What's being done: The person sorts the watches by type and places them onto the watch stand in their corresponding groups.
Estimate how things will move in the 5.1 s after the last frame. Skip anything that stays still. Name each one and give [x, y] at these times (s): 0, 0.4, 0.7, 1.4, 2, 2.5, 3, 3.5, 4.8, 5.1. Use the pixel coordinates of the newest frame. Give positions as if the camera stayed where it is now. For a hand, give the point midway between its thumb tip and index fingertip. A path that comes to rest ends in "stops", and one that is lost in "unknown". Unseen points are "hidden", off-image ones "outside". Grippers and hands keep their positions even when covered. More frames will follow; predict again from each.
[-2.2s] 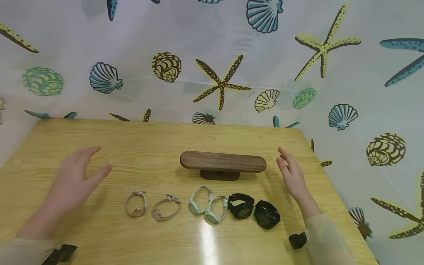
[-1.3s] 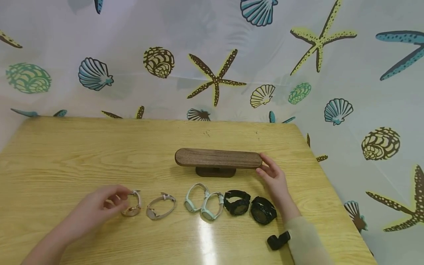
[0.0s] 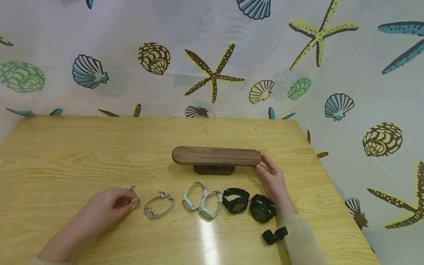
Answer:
small rose-gold watch with pale strap: [133, 197] [145, 186] [150, 174] [169, 154] [176, 154] [177, 155] [178, 156] [187, 156] [219, 157] [219, 157]
left hand: [134, 196] [142, 180] [146, 168] [161, 151] [168, 151] [170, 151] [172, 153] [180, 154] [209, 155] [207, 154]

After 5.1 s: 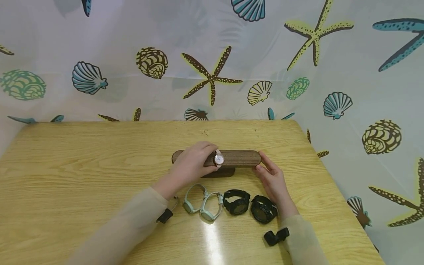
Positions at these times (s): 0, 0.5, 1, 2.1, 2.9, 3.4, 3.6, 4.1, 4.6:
round white-faced watch with pale strap: [174, 203] [174, 203] [164, 203] [168, 184] [168, 158] [174, 156] stops
left hand: [206, 156] [173, 173] [158, 201] [160, 189] [163, 156] [169, 150] [169, 149] [168, 154] [169, 156]

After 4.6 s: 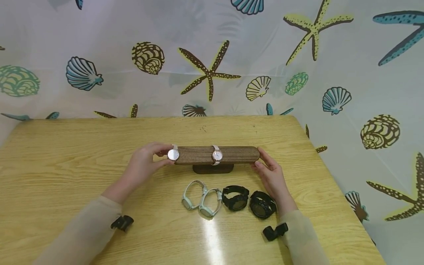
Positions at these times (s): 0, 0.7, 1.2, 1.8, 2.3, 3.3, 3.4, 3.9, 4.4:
round white-faced watch with pale strap: [173, 155] [175, 155] [183, 156] [197, 156] [206, 156] stops
left hand: [167, 153] [170, 155] [177, 155] [190, 155] [198, 155] [195, 185] [191, 189] [183, 198] [182, 200]

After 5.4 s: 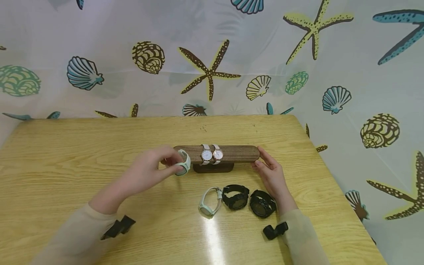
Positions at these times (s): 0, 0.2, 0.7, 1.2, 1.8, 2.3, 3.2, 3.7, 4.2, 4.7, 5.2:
mint green square watch: [182, 163] [176, 153] [165, 148] [173, 155] [173, 154] [181, 155] [193, 155] stops
left hand: [176, 165] [169, 152] [158, 142] [164, 148] [166, 152] [173, 153] [184, 153] [192, 159] [199, 192] [201, 203] [199, 199]

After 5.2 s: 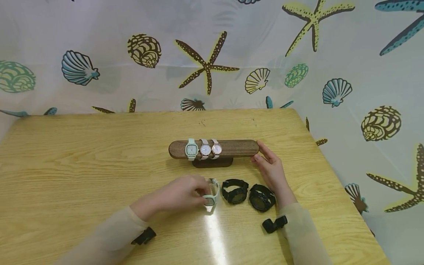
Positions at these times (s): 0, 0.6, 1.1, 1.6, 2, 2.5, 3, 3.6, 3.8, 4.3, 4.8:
mint green square watch: [211, 196] [186, 158] [166, 144] [169, 149] [169, 149] [172, 150] [177, 150] stops
left hand: [198, 194] [175, 158] [159, 143] [161, 146] [163, 144] [166, 147] [171, 148] [167, 143] [165, 142] stops

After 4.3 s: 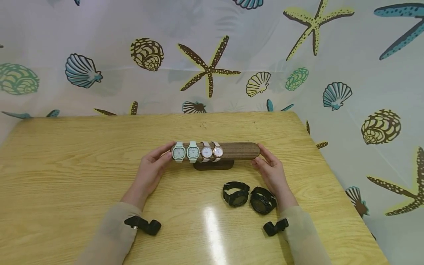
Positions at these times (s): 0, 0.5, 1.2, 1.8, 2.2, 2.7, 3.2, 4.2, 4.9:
black digital sports watch: [236, 194] [236, 194] [236, 194] [234, 194] [234, 188] [257, 173] [270, 161] [259, 152] [246, 151]
right hand: [242, 149] [244, 151] [220, 187] [219, 190] [220, 178] [242, 162] [257, 150] [246, 146] [234, 148]

